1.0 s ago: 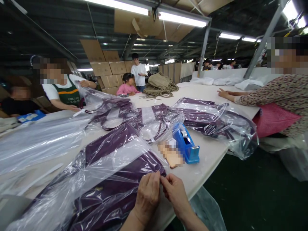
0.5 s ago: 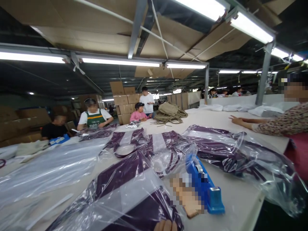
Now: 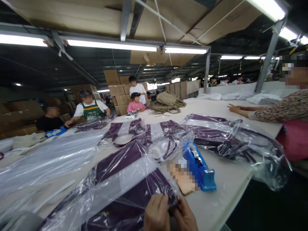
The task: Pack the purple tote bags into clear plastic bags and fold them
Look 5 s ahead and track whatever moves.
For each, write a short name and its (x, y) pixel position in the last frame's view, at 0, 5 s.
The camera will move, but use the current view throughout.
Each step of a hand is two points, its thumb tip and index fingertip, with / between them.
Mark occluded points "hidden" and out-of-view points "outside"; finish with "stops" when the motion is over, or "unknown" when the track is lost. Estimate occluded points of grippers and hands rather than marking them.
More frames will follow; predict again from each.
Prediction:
purple tote bag in clear plastic: (118, 192) (118, 184)
left hand: (161, 205)/(168, 197) (125, 218)/(124, 213)
right hand: (171, 203)/(170, 199) outside

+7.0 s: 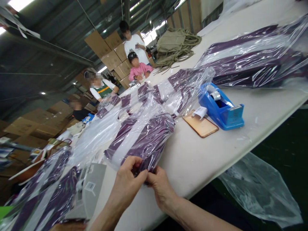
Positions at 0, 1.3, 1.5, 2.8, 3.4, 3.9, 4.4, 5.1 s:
purple tote bag in clear plastic: (142, 139) (141, 138) (141, 138) (141, 140) (141, 134) (142, 130) (141, 133) (141, 131)
left hand: (146, 168)/(144, 164) (148, 169)/(146, 160) (148, 171)/(147, 163) (151, 183)/(147, 170) (133, 158)/(129, 148) (133, 158)/(131, 151) (139, 160)/(136, 157) (133, 151)/(130, 147)
right hand: (140, 174)/(140, 165) (154, 166)/(150, 169) (152, 169)/(150, 170) (149, 174)/(147, 172) (151, 157)/(148, 155) (139, 151)/(138, 154) (144, 159)/(146, 155) unknown

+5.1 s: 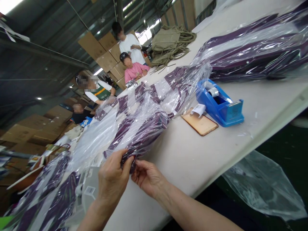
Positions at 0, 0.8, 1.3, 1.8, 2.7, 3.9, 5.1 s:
purple tote bag in clear plastic: (139, 132) (138, 135) (138, 135) (139, 136) (130, 124) (119, 130) (116, 125)
left hand: (130, 155)/(128, 150) (134, 162)/(132, 156) (133, 161)/(131, 155) (136, 164)/(131, 157) (112, 133)/(108, 130) (111, 141)/(110, 139) (96, 138)/(99, 140)

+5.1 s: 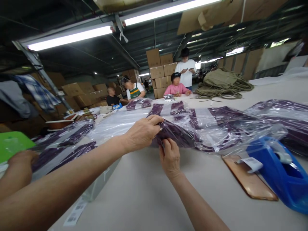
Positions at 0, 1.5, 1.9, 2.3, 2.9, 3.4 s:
purple tote bag in clear plastic: (171, 130) (166, 147) (167, 152) (168, 155) (171, 157) (175, 158)
left hand: (154, 132)/(155, 135) (156, 194)/(162, 189) (164, 181)/(164, 170) (170, 193)/(170, 183) (174, 195)/(175, 188) (179, 206)/(183, 192)
right hand: (161, 144)/(161, 140) (155, 181)/(156, 177) (160, 187)/(163, 176) (168, 197)/(165, 189) (173, 199)/(173, 193) (189, 191)/(180, 194)

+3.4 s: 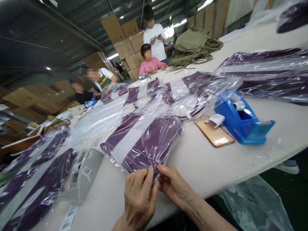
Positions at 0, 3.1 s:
purple tote bag in clear plastic: (143, 139) (131, 147)
left hand: (153, 180)/(154, 167) (157, 190)/(165, 182)
right hand: (159, 165)/(154, 169) (230, 167)/(231, 169)

